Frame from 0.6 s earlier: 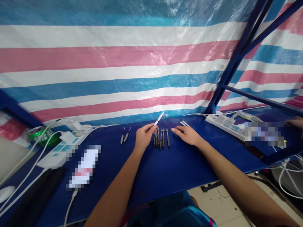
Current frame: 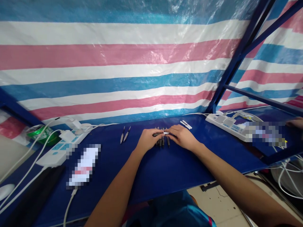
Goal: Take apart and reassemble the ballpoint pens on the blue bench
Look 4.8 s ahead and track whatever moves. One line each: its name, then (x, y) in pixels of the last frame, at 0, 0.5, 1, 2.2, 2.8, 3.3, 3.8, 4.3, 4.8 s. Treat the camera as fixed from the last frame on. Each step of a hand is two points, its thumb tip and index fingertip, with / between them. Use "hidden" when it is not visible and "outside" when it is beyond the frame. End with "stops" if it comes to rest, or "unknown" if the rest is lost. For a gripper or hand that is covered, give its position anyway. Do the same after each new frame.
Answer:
white ballpoint pen: (163, 133) (160, 127) (157, 125) (155, 124) (159, 126) (162, 129) (163, 130) (160, 128) (161, 129)
left hand: (164, 135)/(165, 133) (162, 127)/(161, 122) (157, 125)/(157, 119) (159, 125)/(159, 122) (163, 128)/(163, 125) (166, 131)/(166, 129) (165, 131)/(166, 129) (163, 129)/(164, 127) (162, 129)/(164, 127)
right hand: (168, 137)/(163, 133) (166, 134)/(162, 129) (167, 134)/(162, 129) (166, 132)/(164, 134) (167, 132)/(167, 138) (166, 134)/(165, 136) (166, 135)/(169, 134) stops

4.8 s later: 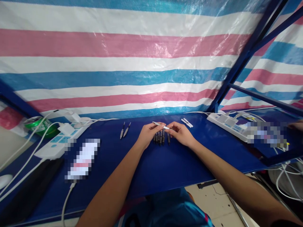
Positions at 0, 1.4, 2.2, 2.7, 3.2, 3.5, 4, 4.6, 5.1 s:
white ballpoint pen: (161, 125) (157, 131) (154, 127) (155, 129) (159, 144) (158, 141) stops
gray pen grip with refill: (126, 131) (126, 131) (126, 131) (126, 131) (126, 131) hidden hidden hidden (143, 121)
left hand: (163, 126)/(164, 124) (160, 122)/(159, 120) (152, 121)/(151, 119) (156, 125)/(157, 122) (157, 126)/(155, 136) (147, 122)/(146, 121) (133, 128)/(135, 123) (130, 129)/(132, 125) (143, 125)/(145, 116)
right hand: (166, 131)/(167, 130) (174, 121)/(170, 128) (174, 122)/(173, 127) (186, 117)/(185, 117) (183, 122)/(184, 122) (171, 131)/(172, 125) (171, 133)/(171, 131) (172, 130)/(173, 130) (173, 126)/(173, 125)

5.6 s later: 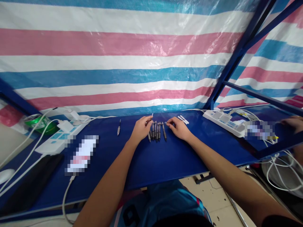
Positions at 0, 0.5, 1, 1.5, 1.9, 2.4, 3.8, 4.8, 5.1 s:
gray pen grip with refill: (150, 120) (154, 121) (156, 123) (157, 125) (157, 125) (157, 127) (154, 127) (152, 124) (152, 125)
left hand: (152, 121)/(154, 117) (154, 122)/(159, 120) (156, 125)/(163, 123) (157, 128)/(164, 124) (155, 127)/(163, 125) (158, 129)/(163, 128) (162, 128)/(162, 125) (158, 124)/(158, 120) (159, 125)/(158, 120)
right hand: (168, 124)/(167, 124) (167, 125)/(162, 122) (165, 125)/(161, 124) (164, 127)/(162, 127) (165, 127)/(163, 126) (164, 130)/(162, 128) (163, 129)/(163, 126) (164, 125)/(166, 129) (164, 127)/(164, 127)

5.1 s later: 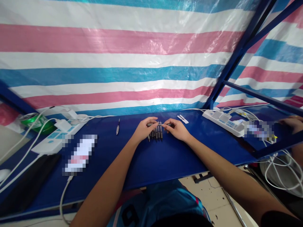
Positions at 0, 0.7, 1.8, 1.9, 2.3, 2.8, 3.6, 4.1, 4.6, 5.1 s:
left hand: (158, 124)/(158, 120) (158, 125)/(158, 120) (160, 126)/(160, 122) (160, 126)/(160, 122) (160, 126)/(160, 123) (160, 127)/(161, 124) (160, 128)/(162, 125) stops

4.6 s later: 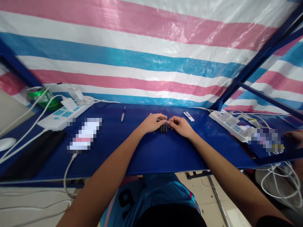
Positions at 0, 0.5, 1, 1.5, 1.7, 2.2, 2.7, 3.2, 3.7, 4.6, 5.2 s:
gray pen grip with refill: (160, 120) (161, 119) (161, 118) (161, 119) (161, 119) (161, 118) (159, 115) (159, 115) (163, 116) (161, 120) (177, 127)
clear pen barrel: (170, 121) (173, 121) (174, 121) (173, 122) (174, 122) (174, 120) (174, 118) (174, 117) (174, 118) (172, 122) (174, 116)
left hand: (166, 121)/(168, 120) (167, 121)/(169, 120) (167, 119)/(168, 120) (168, 119)/(166, 123) (168, 120)/(167, 123) (167, 120)/(167, 121) (164, 117)/(164, 116) (165, 117)/(164, 116) (166, 119)/(167, 110) (165, 121)/(163, 121) (154, 108)/(155, 110)
right hand: (168, 123)/(169, 125) (169, 124)/(169, 121) (169, 123)/(169, 121) (170, 123)/(168, 121) (169, 123)/(169, 121) (169, 123)/(168, 120) (171, 120)/(170, 118) (172, 119)/(171, 117) (171, 121)/(170, 112) (170, 124)/(164, 121) (174, 119)/(174, 118)

